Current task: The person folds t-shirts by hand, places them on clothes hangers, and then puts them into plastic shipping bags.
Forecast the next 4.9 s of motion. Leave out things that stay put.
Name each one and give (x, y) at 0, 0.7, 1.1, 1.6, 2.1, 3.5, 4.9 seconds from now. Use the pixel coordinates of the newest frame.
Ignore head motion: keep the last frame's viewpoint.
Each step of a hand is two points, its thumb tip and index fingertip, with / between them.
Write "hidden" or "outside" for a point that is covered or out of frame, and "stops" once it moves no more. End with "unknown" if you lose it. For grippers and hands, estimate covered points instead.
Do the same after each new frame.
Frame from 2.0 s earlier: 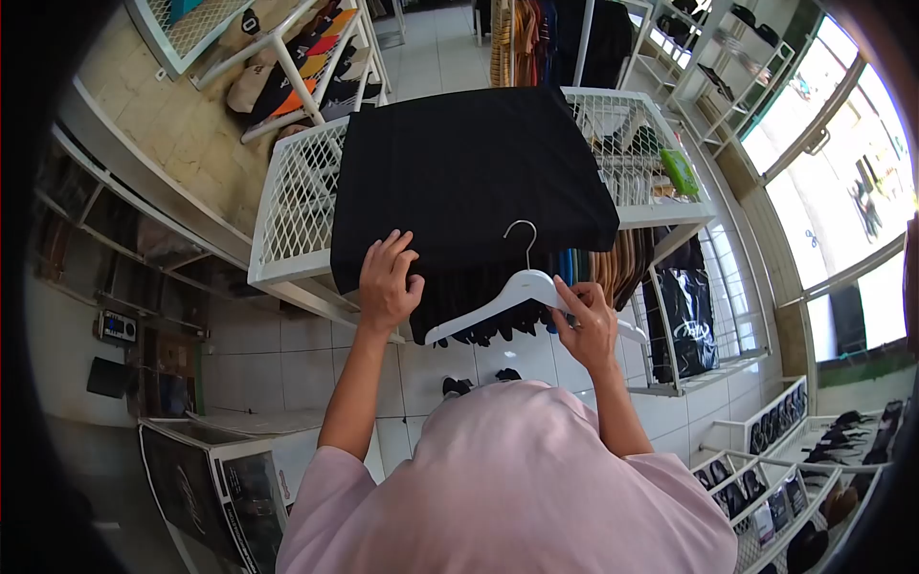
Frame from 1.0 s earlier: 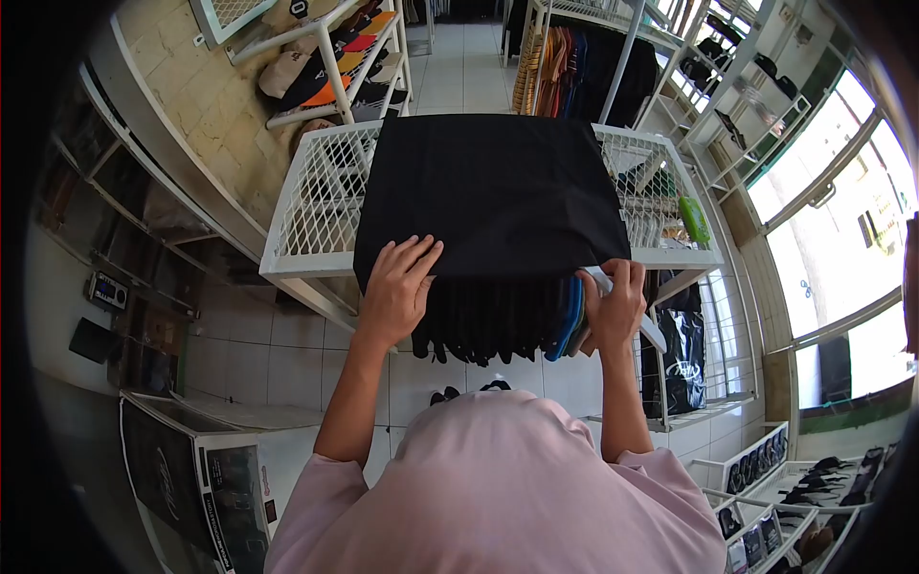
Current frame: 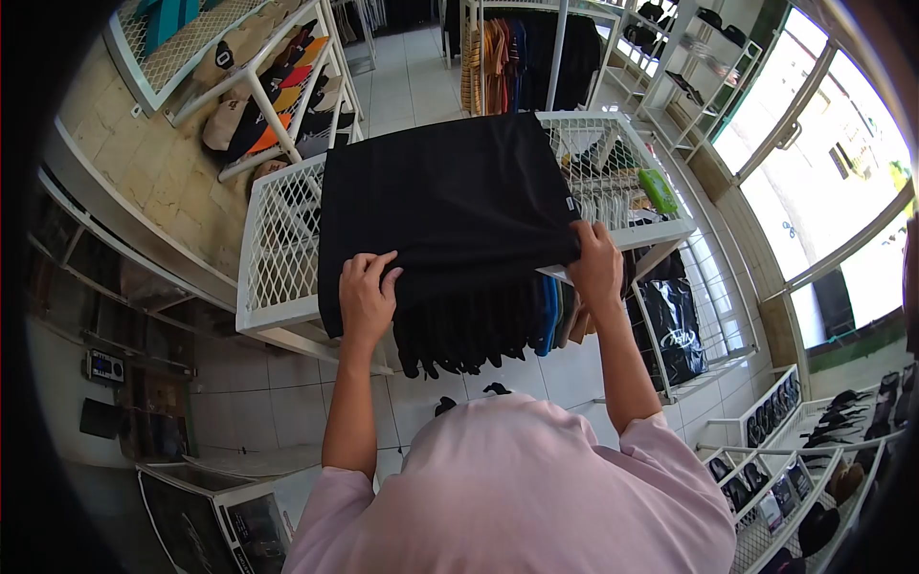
left hand: (397, 270)/(393, 254) (405, 274)/(397, 263) (412, 271)/(399, 267) (413, 272)/(371, 245) (405, 279)/(371, 245) (422, 272)/(405, 270) (382, 301)/(378, 301)
right hand: (582, 257)/(575, 228) (580, 266)/(585, 239) (496, 253)/(510, 253) (495, 255)/(536, 221) (504, 261)/(532, 216) (508, 247)/(523, 244) (570, 260)/(570, 259)

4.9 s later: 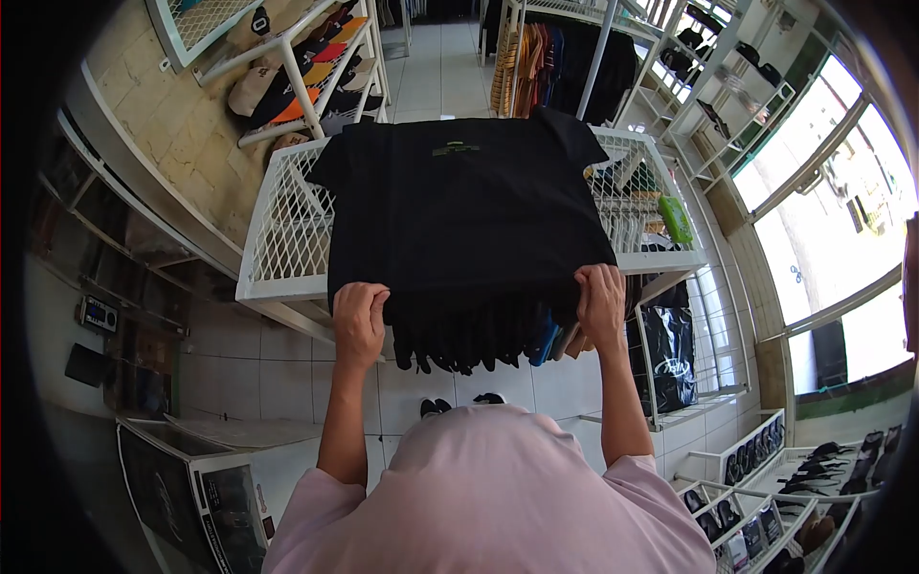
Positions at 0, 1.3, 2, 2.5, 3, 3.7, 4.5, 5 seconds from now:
black t-shirt with green print: (468, 215) (457, 225) (456, 235) (454, 237) (456, 234) (425, 248) (403, 390) (391, 464)
white clothes hanger: hidden hidden hidden hidden hidden (409, 84) (288, 270) (248, 370)
left hand: (388, 291)/(383, 291) (426, 282)/(393, 238) (410, 293)/(405, 279) (442, 251)/(435, 241) (443, 250)/(436, 240) (415, 223)/(402, 195) (296, 322)/(257, 330) (270, 418)/(259, 426)
right hand: (580, 277)/(581, 276) (542, 251)/(566, 216) (534, 276)/(542, 267) (457, 157)/(462, 152) (452, 101)/(455, 100) outside (320, 339)/(333, 297) (320, 455)/(313, 434)

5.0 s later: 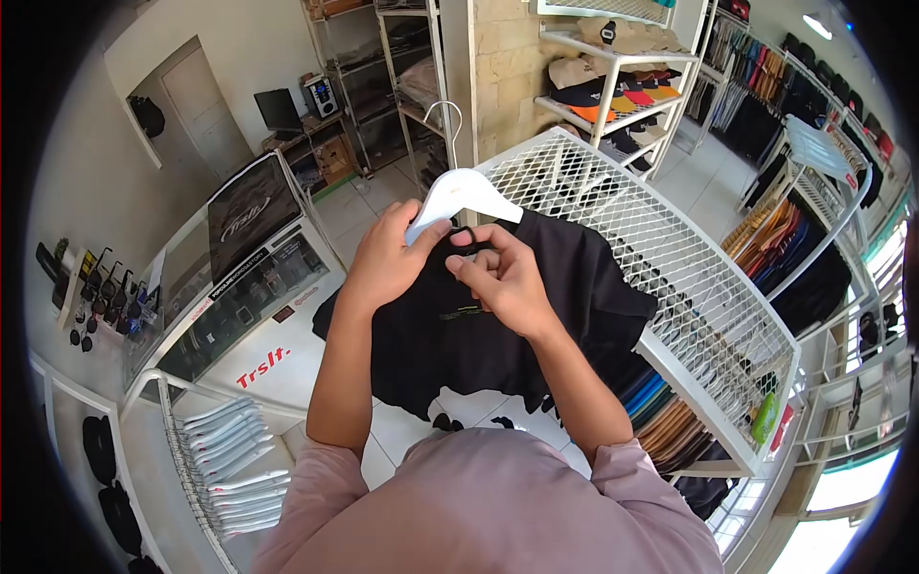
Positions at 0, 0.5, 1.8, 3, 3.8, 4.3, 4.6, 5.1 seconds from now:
black t-shirt with green print: (467, 327) (418, 302) (627, 373) (400, 291) (351, 275) stops
white clothes hanger: (462, 191) (422, 173) (703, 313) (355, 208) (325, 210) (337, 215) (323, 222) (331, 241)
green clothes brush: (765, 418) (765, 418) (765, 418) (554, 244) (407, 234) (417, 233) (474, 235) (450, 230)
left hand: (442, 223)/(423, 224) (402, 202)/(380, 205) (710, 335)/(702, 307) (369, 207)/(357, 210) (334, 205)/(328, 214) (345, 212)/(341, 217) (332, 219)/(329, 224) (345, 249)/(347, 231)
right hand: (449, 264)/(457, 254) (458, 246)/(459, 234) (721, 394)/(727, 389) (539, 248)/(576, 235) (404, 249)/(413, 211) (410, 250)/(416, 213) (465, 246)/(495, 216) (443, 245)/(464, 211)

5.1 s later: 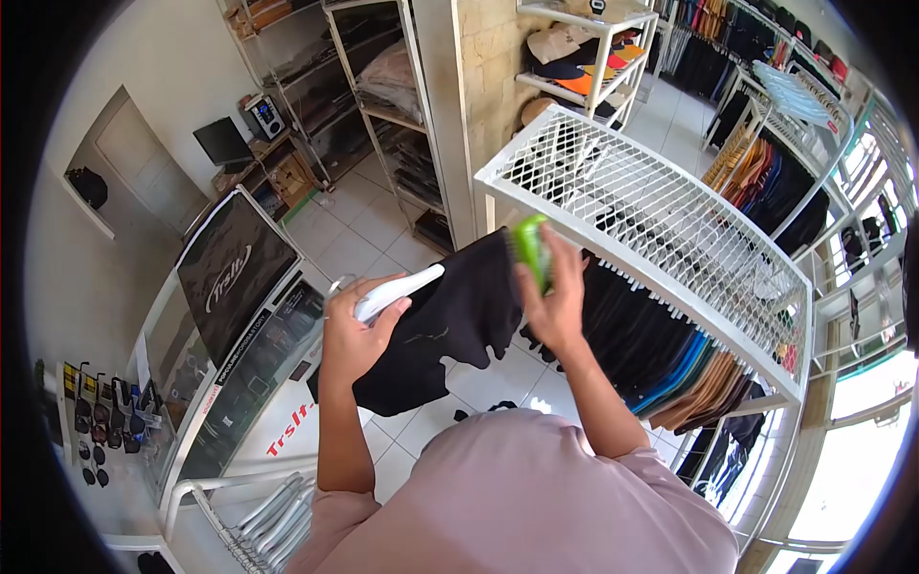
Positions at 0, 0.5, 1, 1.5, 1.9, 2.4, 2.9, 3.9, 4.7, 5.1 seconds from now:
black t-shirt with green print: (431, 330) (441, 331) (433, 320) (434, 314) (438, 320) (447, 325) (464, 341) (403, 313) (414, 336) (423, 329)
white clothes hanger: (382, 296) (412, 318) (426, 321) (427, 324) (424, 320) (431, 317) (438, 246) (313, 282) (349, 297) (358, 309)
green clothes brush: (531, 251) (507, 246) (482, 251) (484, 244) (501, 240) (549, 232) (521, 289) (515, 184) (495, 235) (517, 236)
left hand: (405, 301)/(399, 277) (400, 325)/(423, 291) (407, 335)/(434, 307) (415, 332)/(439, 306) (410, 331)/(433, 302) (413, 330)/(440, 301) (456, 271)/(439, 221) (306, 275)/(332, 293) (371, 302)/(369, 298) (379, 314)/(372, 296)
right hand: (521, 268)/(544, 226) (503, 275)/(512, 230) (483, 279)/(478, 233) (492, 265)/(488, 226) (510, 257)/(518, 216) (543, 251)/(565, 211) (510, 339)/(504, 285) (495, 196)/(531, 167) (472, 255)/(516, 204) (496, 251)/(531, 209)

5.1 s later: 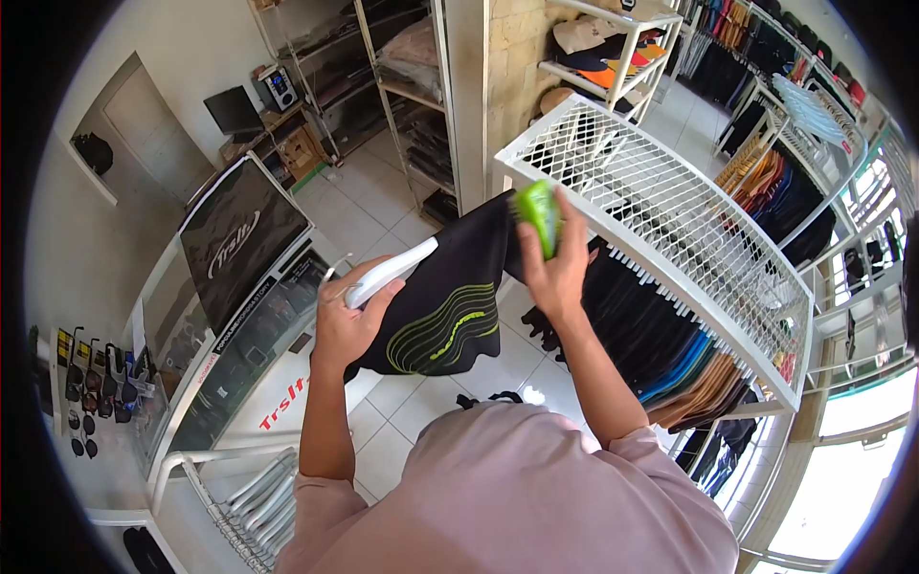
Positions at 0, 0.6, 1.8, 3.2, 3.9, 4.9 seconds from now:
black t-shirt with green print: (442, 301) (410, 301) (459, 279) (555, 339) (517, 299) (549, 271)
white clothes hanger: (376, 277) (429, 305) (488, 304) (528, 276) (536, 250) hidden
green clothes brush: (538, 217) (501, 232) (535, 243) (707, 252) (712, 258) (712, 258)
left hand: (398, 283)/(392, 264) (399, 318)/(434, 275) (466, 304)/(500, 281) (537, 288)/(527, 276) (546, 261)/(545, 256) (553, 260)/(554, 249)
right hand: (521, 228)/(558, 189) (494, 245)/(506, 200) (544, 267)/(551, 229) (692, 266)/(714, 248) (491, 334)/(500, 326) (545, 270)/(557, 261)

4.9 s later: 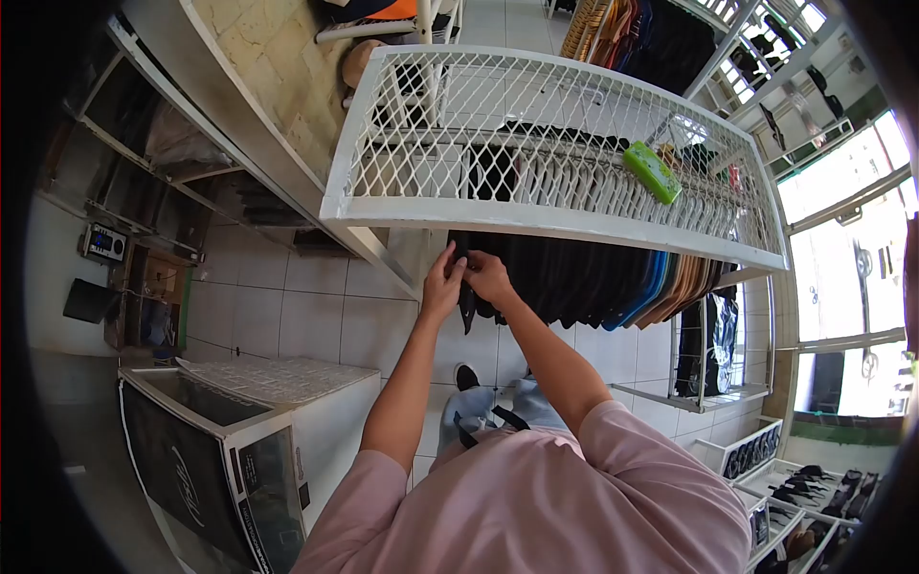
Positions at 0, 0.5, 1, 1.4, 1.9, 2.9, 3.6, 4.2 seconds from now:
black t-shirt with green print: (464, 273) (486, 269) (520, 255) hidden hidden hidden hidden hidden
green clothes brush: (650, 172) (650, 172) (650, 172) (666, 176) (766, 215) stops
black plastic shipping bag with logo: (714, 342) (714, 342) (714, 342) (714, 342) (714, 342) (701, 344) (746, 338) (817, 319)
left hand: (461, 260)/(454, 244) (503, 266)/(501, 234) (549, 287)/(544, 261) (663, 273)/(662, 254) (762, 287)/(762, 275) (716, 369)/(714, 364) (728, 354)/(724, 350) (821, 313)/(814, 297)
right hand: (458, 274)/(464, 253) (514, 290)/(525, 261) (647, 251)/(661, 227) (681, 207)/(698, 184) (768, 232)/(781, 224) (729, 355)/(734, 358) (763, 338)/(758, 345) (846, 369)/(844, 361)

